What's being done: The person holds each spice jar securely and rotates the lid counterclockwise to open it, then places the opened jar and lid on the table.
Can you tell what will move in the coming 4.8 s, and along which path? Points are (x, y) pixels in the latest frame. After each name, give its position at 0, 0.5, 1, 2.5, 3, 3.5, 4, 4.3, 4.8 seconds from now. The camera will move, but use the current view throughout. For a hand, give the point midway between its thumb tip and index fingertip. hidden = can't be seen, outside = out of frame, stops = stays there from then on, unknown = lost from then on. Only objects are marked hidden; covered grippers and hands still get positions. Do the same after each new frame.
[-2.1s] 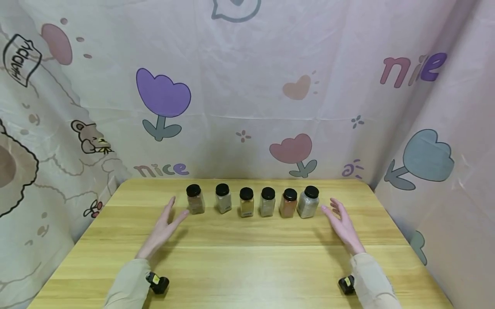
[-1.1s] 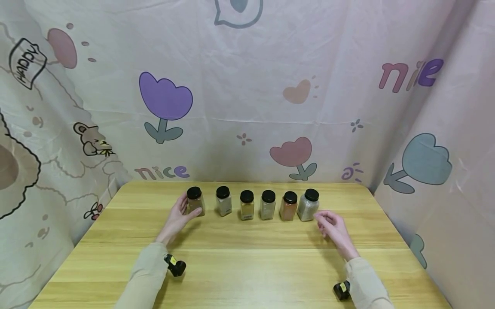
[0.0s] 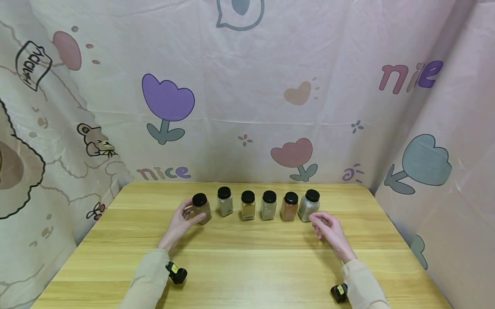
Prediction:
brown spice jar: (202, 211) (206, 214) (213, 221) (251, 243) stops
black jar lid: (200, 199) (204, 203) (211, 209) (252, 231) (254, 233) stops
left hand: (193, 209) (198, 213) (206, 218) (249, 242) stops
right hand: (307, 220) (303, 221) (298, 223) (249, 231) (245, 235) stops

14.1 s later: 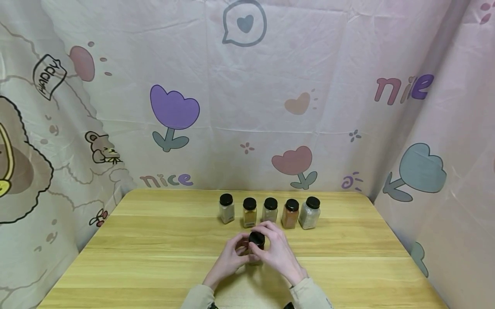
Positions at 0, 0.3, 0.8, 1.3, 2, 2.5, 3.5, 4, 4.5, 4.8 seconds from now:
brown spice jar: (256, 251) (256, 251) (256, 251) (256, 251) (256, 251) (256, 251) (255, 250) (251, 246) (242, 242) (233, 238)
left hand: (253, 249) (253, 250) (252, 250) (254, 249) (253, 250) (253, 250) (253, 250) (248, 247) (237, 242) (228, 238)

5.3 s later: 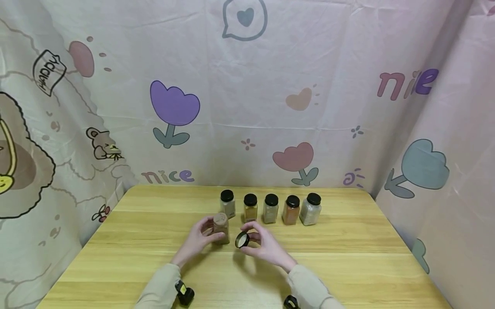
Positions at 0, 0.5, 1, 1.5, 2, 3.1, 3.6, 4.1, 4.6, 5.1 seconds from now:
brown spice jar: (221, 229) (211, 222) (205, 214) (201, 209) (197, 206) stops
black jar lid: (242, 239) (232, 241) (221, 242) (213, 238) (207, 235) (195, 229) stops
left hand: (216, 228) (205, 220) (199, 212) (195, 207) (189, 203) (177, 200) (163, 202) (163, 203) (182, 204) (202, 204)
right hand: (235, 243) (224, 243) (212, 245) (205, 240) (198, 237) (188, 232) (196, 232) (213, 231) (235, 227) (251, 226)

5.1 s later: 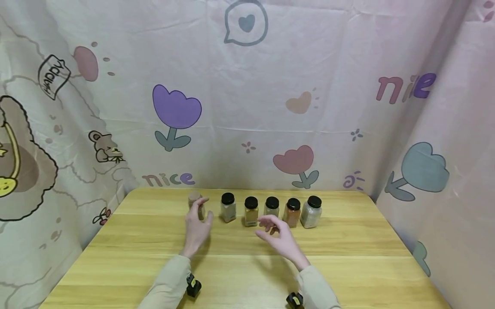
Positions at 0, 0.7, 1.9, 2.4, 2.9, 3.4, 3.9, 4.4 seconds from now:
gray spice jar with black lid: (228, 208) (228, 208) (229, 211) (231, 219) (237, 227) (248, 234) (252, 239) (255, 240)
left hand: (203, 207) (217, 207) (223, 210) (225, 219) (232, 227) (244, 235) (248, 239) (251, 241)
right hand: (252, 228) (264, 230) (261, 231) (261, 231) (260, 232) (259, 232) (258, 233) (254, 233)

